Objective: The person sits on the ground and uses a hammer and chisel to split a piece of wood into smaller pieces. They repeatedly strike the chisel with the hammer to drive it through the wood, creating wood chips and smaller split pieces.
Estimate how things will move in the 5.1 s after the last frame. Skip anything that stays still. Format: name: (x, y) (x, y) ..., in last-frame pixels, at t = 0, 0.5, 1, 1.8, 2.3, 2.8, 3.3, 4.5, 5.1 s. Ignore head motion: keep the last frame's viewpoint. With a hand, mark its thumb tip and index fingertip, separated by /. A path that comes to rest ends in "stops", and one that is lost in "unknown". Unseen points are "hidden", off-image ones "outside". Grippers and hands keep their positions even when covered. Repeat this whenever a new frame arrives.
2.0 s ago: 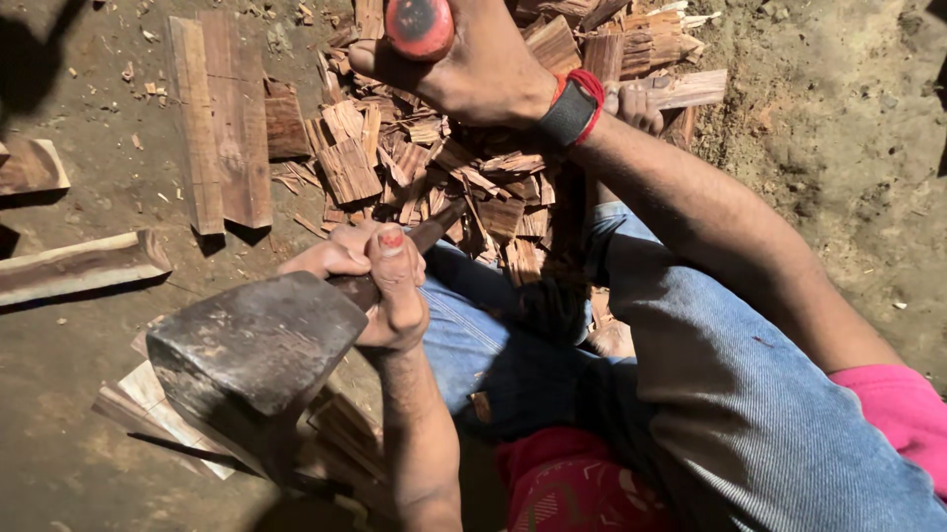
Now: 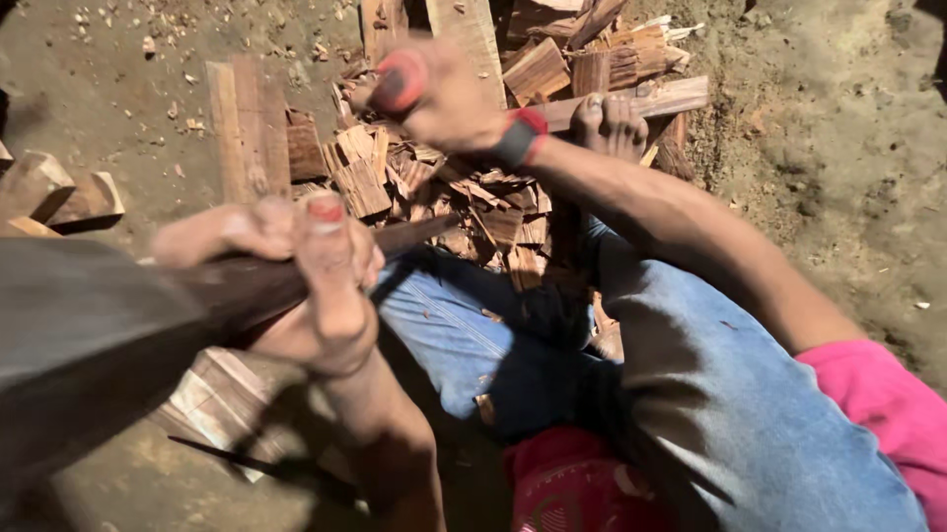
adze-style hammer with dark wooden handle: (163, 318) (278, 275) (265, 297) (38, 202) (21, 210) (201, 165) (247, 282) (110, 261) (227, 210)
chisel with orange handle: (398, 83) (424, 42) (420, 65) (411, 105) (414, 93) (398, 46) (385, 12) (423, 70) (421, 83)
left hand: (320, 210)/(275, 230) (368, 189)/(349, 210) (361, 201)/(334, 220) (284, 269)/(247, 273) (200, 381)/(180, 363) (354, 221)/(334, 240) (347, 194)/(320, 211) (231, 237)/(208, 230) (371, 226)/(345, 222)
right hand: (378, 87)/(400, 69) (375, 85)/(419, 63) (363, 99)/(421, 70) (400, 133)/(419, 96) (405, 127)/(414, 99) (374, 80)/(393, 51) (328, 61)/(378, 29) (412, 120)/(428, 70) (423, 112)/(410, 78)

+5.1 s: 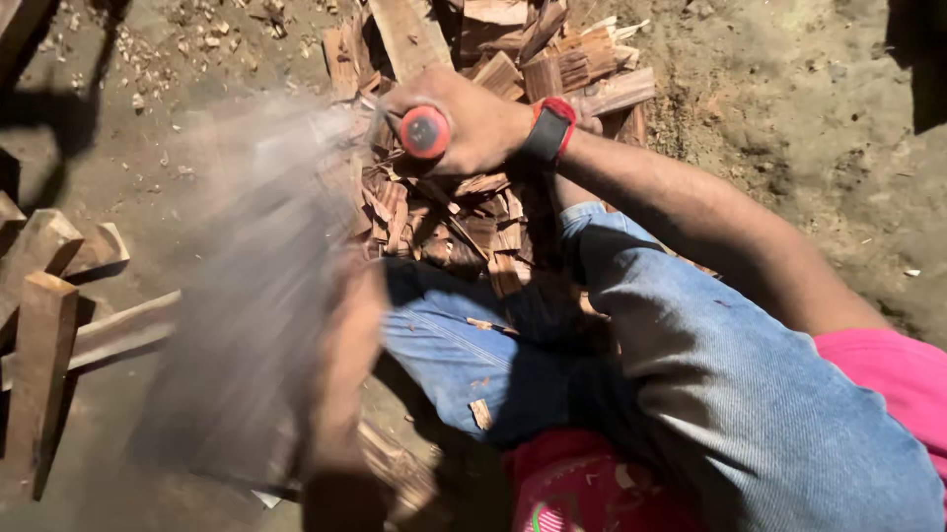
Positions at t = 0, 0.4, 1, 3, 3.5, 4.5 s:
adze-style hammer with dark wooden handle: (259, 266) (222, 231) (186, 337) (48, 269) (195, 311) (183, 297)
chisel with orange handle: (423, 132) (411, 0) (365, 85) outside outside outside
notched wooden block: (584, 100) (584, 100) (584, 100) (584, 100) (480, 97) (503, 82)
left hand: (389, 267)/(365, 265) (389, 227)/(359, 208) (311, 238)/(259, 259) (307, 233)/(259, 237) (276, 235)/(237, 256) (324, 283)/(324, 222)
right hand: (428, 158)/(413, 128) (391, 73)/(414, 53) (354, 151)/(396, 102) (544, 28)/outside (509, 121)/(496, 53) (530, 75)/(494, 49)

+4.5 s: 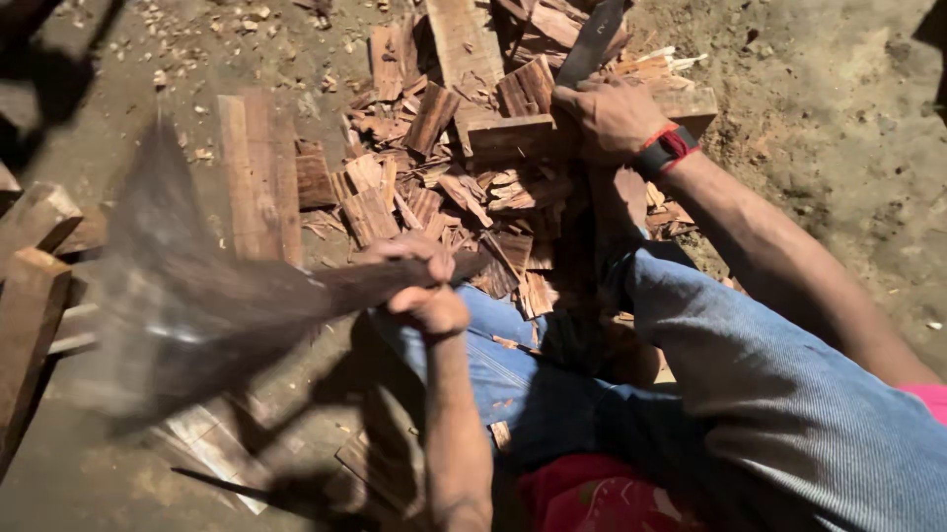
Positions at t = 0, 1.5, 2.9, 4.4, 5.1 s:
adze-style hammer with dark wooden handle: (266, 303) (468, 139) (421, 149) (477, 184) (398, 162)
notched wooden block: (584, 126) (589, 136) (595, 143) (597, 138) (581, 145)
left hand: (401, 301)/(395, 239) (491, 225)/(489, 221) (447, 243)/(466, 232) (496, 254)/(500, 254) (440, 277)/(460, 250)
right hand: (580, 109)/(549, 82) (588, 117)/(570, 93) (596, 121)/(583, 110) (582, 156)/(575, 98) (567, 161)/(573, 109)

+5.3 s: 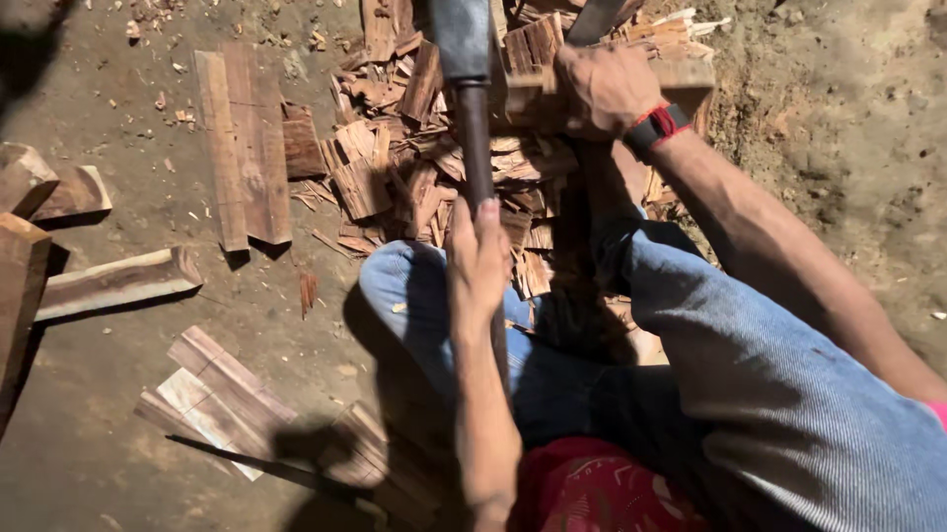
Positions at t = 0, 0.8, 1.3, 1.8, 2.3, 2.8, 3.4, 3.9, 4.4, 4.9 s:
adze-style hammer with dark wooden handle: (472, 111) (369, 103) (372, 90) (428, 96) (444, 102) (482, 114) (473, 112) (463, 141) (462, 134) (479, 119)
notched wooden block: (574, 98) (576, 98) (573, 99) (573, 99) (572, 101) (574, 90) (566, 96) (572, 93) (576, 80) (583, 62)
left hand: (479, 200)/(492, 205) (406, 230)/(432, 210) (426, 224)/(437, 203) (449, 201)/(467, 214) (471, 193)/(479, 208) (492, 186)/(500, 204) (486, 197)/(489, 212) (476, 208)/(485, 221) (491, 218)/(485, 197) (498, 180)/(483, 178)
right hand: (565, 102)/(564, 54) (561, 117)/(571, 55) (577, 95)/(572, 63) (579, 73)/(561, 55) (585, 79)/(559, 55) (580, 67)/(567, 52) (574, 75)/(559, 55) (568, 76)/(563, 55) (576, 51)/(545, 10) (593, 68)/(577, 21)

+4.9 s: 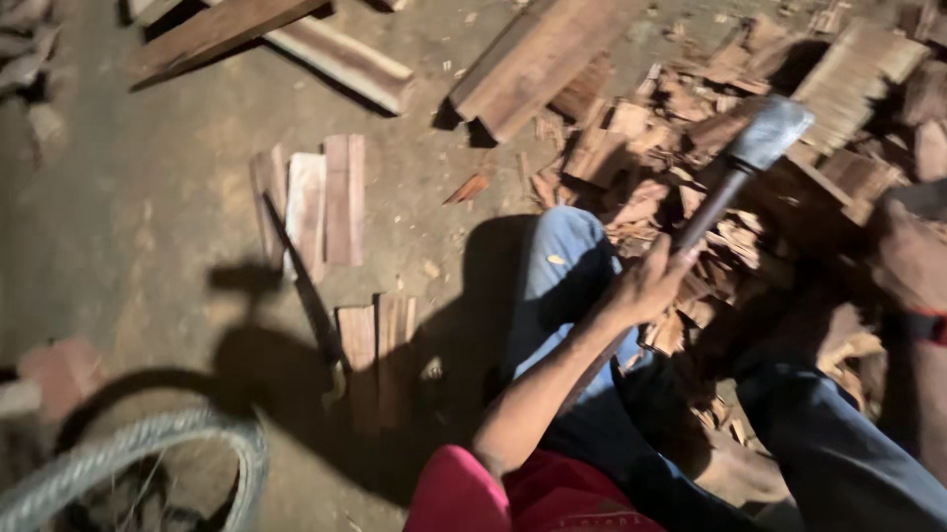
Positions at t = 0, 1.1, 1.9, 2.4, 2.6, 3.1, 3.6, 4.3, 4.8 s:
adze-style hammer with dark wooden handle: (722, 195) (728, 188) (788, 127) (818, 135) (826, 195) (832, 160) (810, 101) (815, 211) (856, 172)
notched wooden block: (843, 229) (826, 244) (816, 250) (812, 248) stops
left hand: (692, 251)/(670, 238) (693, 259)/(685, 267) (722, 259)/(710, 274) (745, 261)/(724, 285) (778, 274)/(757, 291) (788, 259)/(763, 277) (759, 253)/(762, 245) (762, 278)/(747, 296) (801, 268)/(761, 284)
right hand: (847, 241)/(874, 196) (837, 247)/(865, 201) (794, 269)/(852, 223) (806, 260)/(852, 231) (799, 273)/(854, 234) (845, 242)/(845, 230) (840, 247)/(840, 235) (840, 245)/(851, 233) (846, 246)/(846, 231)

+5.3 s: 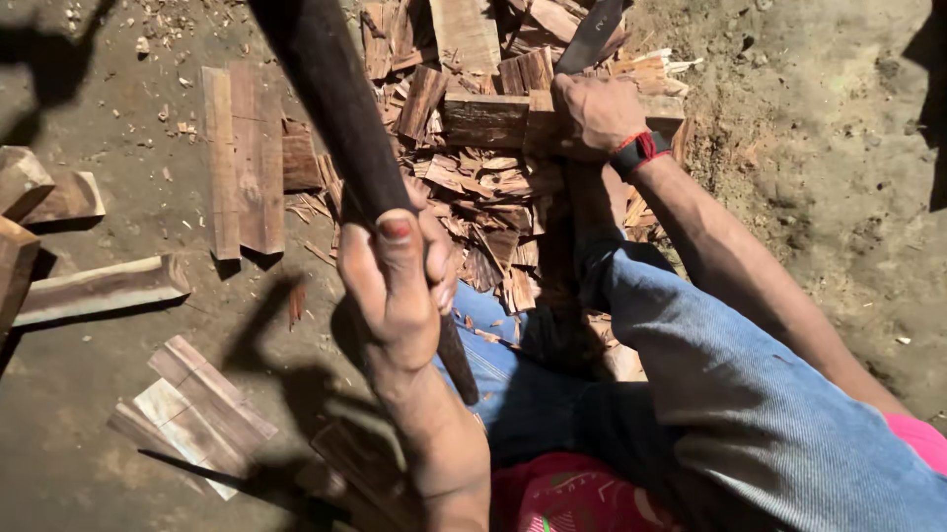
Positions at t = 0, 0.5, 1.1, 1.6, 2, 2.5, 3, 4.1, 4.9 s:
adze-style hammer with dark wooden handle: (343, 103) (360, 86) (361, 99) (395, 114) (473, 163) (460, 151) (482, 133) (467, 126) (413, 85)
left hand: (398, 239)/(426, 230) (406, 227)/(429, 211) (409, 245)/(433, 226) (426, 230)/(442, 245) (488, 229)/(491, 235) (480, 227)/(485, 233) (497, 202)/(503, 211) (492, 198)/(498, 204) (451, 232)/(466, 218)
right hand: (574, 95)/(565, 87) (570, 97)/(566, 91) (567, 93)/(567, 95) (574, 100)/(565, 90) (554, 128)/(562, 84) (566, 110)/(559, 91) (555, 121)/(561, 85) (562, 119)/(551, 78) (576, 112)/(558, 89)

